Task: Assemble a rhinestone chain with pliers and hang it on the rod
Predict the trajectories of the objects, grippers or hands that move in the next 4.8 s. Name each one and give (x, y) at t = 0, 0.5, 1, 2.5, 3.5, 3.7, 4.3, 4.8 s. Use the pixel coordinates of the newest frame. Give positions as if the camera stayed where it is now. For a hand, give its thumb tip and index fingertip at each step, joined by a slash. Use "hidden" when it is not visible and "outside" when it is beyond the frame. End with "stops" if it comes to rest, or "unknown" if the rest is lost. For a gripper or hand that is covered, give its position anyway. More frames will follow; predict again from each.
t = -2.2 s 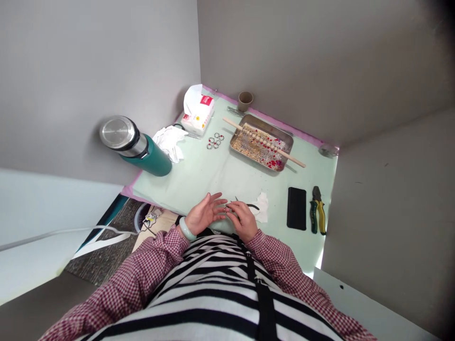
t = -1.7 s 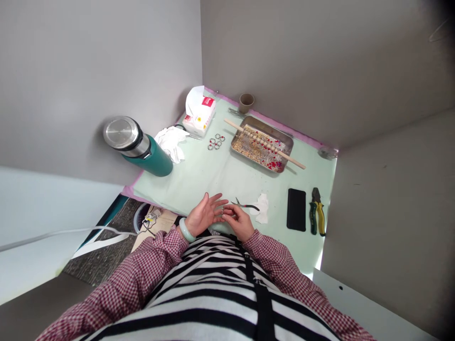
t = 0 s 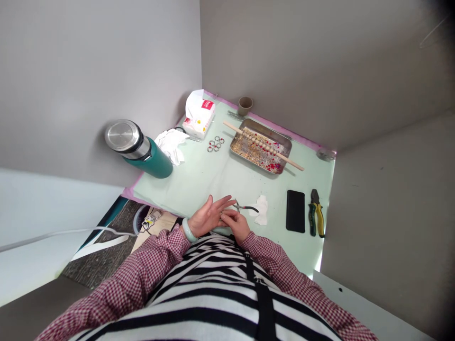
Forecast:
small black-handled pliers: (242, 208) (242, 208) (242, 208) (231, 219) (231, 211) (231, 211) (232, 210) (234, 214)
left hand: (212, 195)/(232, 197) (213, 196)/(227, 198) (226, 206)/(226, 208) (220, 201)/(225, 199) (227, 204)/(227, 194) (227, 205)/(227, 194) (228, 207)/(229, 197) (231, 214)/(235, 207)
right hand: (222, 215)/(220, 215) (231, 208)/(231, 207) (229, 210)/(231, 205) (226, 216)/(224, 222) (228, 211)/(224, 209) (228, 211)/(222, 208) (229, 211)/(224, 208) (229, 215)/(224, 211)

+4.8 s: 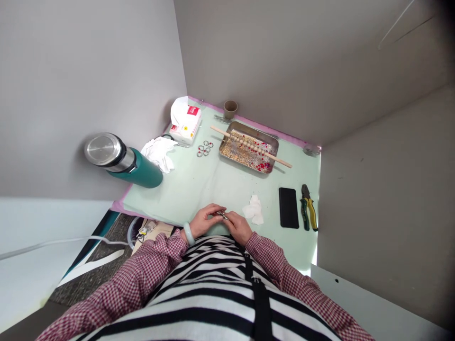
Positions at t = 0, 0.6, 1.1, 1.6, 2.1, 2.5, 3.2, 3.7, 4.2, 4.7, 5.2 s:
small black-handled pliers: (226, 218) (229, 217) (229, 219) (226, 222) (227, 221) (235, 215) (249, 213) stops
small rhinestone chain ring: (222, 213) (223, 213) (226, 215) (227, 212) (227, 208) (223, 200) (228, 205) (230, 195) (229, 190) stops
left hand: (224, 218)/(227, 210) (226, 218)/(230, 212) (228, 220)/(232, 211) (228, 217)/(233, 214) (229, 210)/(231, 211) (225, 200)/(224, 201) (229, 205)/(228, 210) (230, 192)/(232, 192) (229, 189)/(231, 187) (229, 191)/(232, 190) (226, 188)/(229, 187)
right hand: (223, 219)/(218, 215) (227, 218)/(222, 216) (228, 221)/(222, 219) (228, 220)/(225, 228) (227, 219)/(226, 228) (236, 215)/(235, 216) (230, 207)/(229, 208) (232, 199)/(231, 198) (231, 193)/(229, 191) stops

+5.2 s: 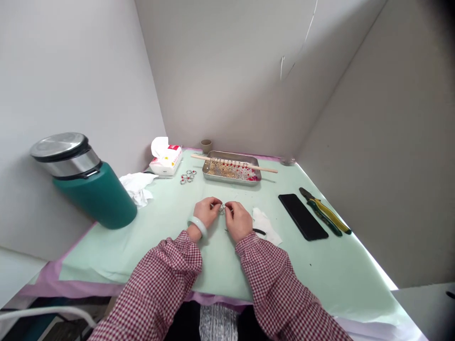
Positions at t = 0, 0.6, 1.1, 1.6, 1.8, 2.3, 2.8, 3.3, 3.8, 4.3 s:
small rhinestone chain ring: (223, 206) (223, 209) (222, 211) (222, 214) (221, 213) (222, 214) (223, 214) (221, 215) (223, 213) (230, 196)
left hand: (219, 206)/(223, 205) (220, 209)/(222, 210) (220, 212)/(221, 212) (220, 213)/(220, 213) (220, 214)/(221, 213) (222, 214)/(224, 213) (222, 215)/(224, 214) (220, 214)/(222, 215) (222, 214)/(223, 214) (233, 194)/(228, 196)
right hand: (228, 208)/(225, 206) (227, 212)/(224, 211) (225, 212)/(222, 212) (224, 214)/(222, 216) (224, 215)/(223, 216) (226, 215)/(223, 217) (225, 216)/(223, 217) (225, 215)/(223, 218) (226, 216)/(223, 216) (232, 196)/(231, 199)

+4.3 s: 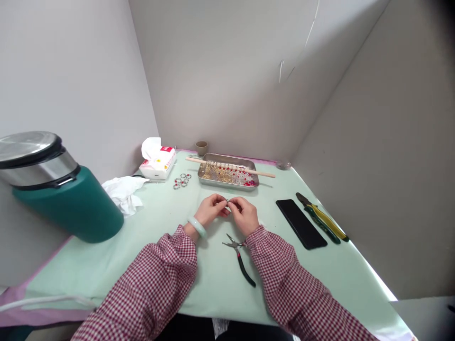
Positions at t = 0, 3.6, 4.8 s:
small black-handled pliers: (240, 254) (240, 254) (241, 215)
small rhinestone chain ring: (227, 203) (227, 318) (216, 200)
left hand: (230, 202)/(225, 203) (190, 324)/(202, 322) (219, 192)/(221, 196)
right hand: (230, 203)/(228, 206) (238, 221)/(234, 224) (238, 204)/(238, 206)

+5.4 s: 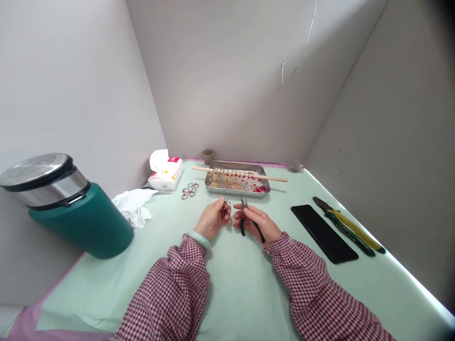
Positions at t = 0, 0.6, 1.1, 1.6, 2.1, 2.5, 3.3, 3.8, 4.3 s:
small black-handled pliers: (247, 217) (237, 215) (238, 215) (239, 214) (239, 215) (238, 211) (239, 211) (242, 213) (240, 215)
left hand: (226, 196)/(228, 208) (223, 197)/(224, 209) (227, 200)/(226, 211) (229, 201)/(230, 211) stops
right hand: (245, 209)/(237, 206) (236, 218)/(229, 221) (237, 218)/(234, 219) (238, 217)/(236, 220) (238, 217)/(237, 220) (239, 215)/(243, 216) (239, 215)/(239, 226) (240, 215)/(238, 219) (238, 217)/(238, 220)

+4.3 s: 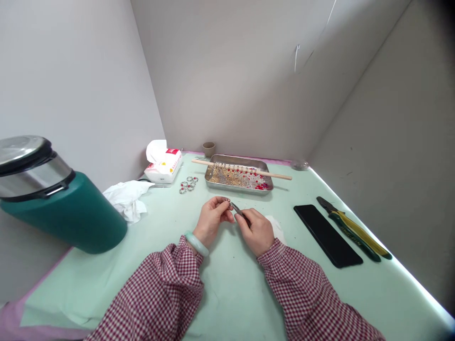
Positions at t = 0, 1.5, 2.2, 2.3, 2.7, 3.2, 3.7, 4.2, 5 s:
small black-handled pliers: (241, 213) (244, 212) (244, 223) (245, 223) (244, 224) (245, 223) (239, 214) (243, 224) (246, 225)
left hand: (232, 201)/(229, 203) (236, 205)/(235, 212) stops
right hand: (238, 216)/(238, 218) (243, 214)/(248, 218) (243, 210)/(234, 225) (242, 210)/(234, 226) (241, 211)/(236, 226) (239, 212)/(238, 227) (239, 215)/(239, 231) (240, 212)/(234, 227) (242, 212)/(236, 225)

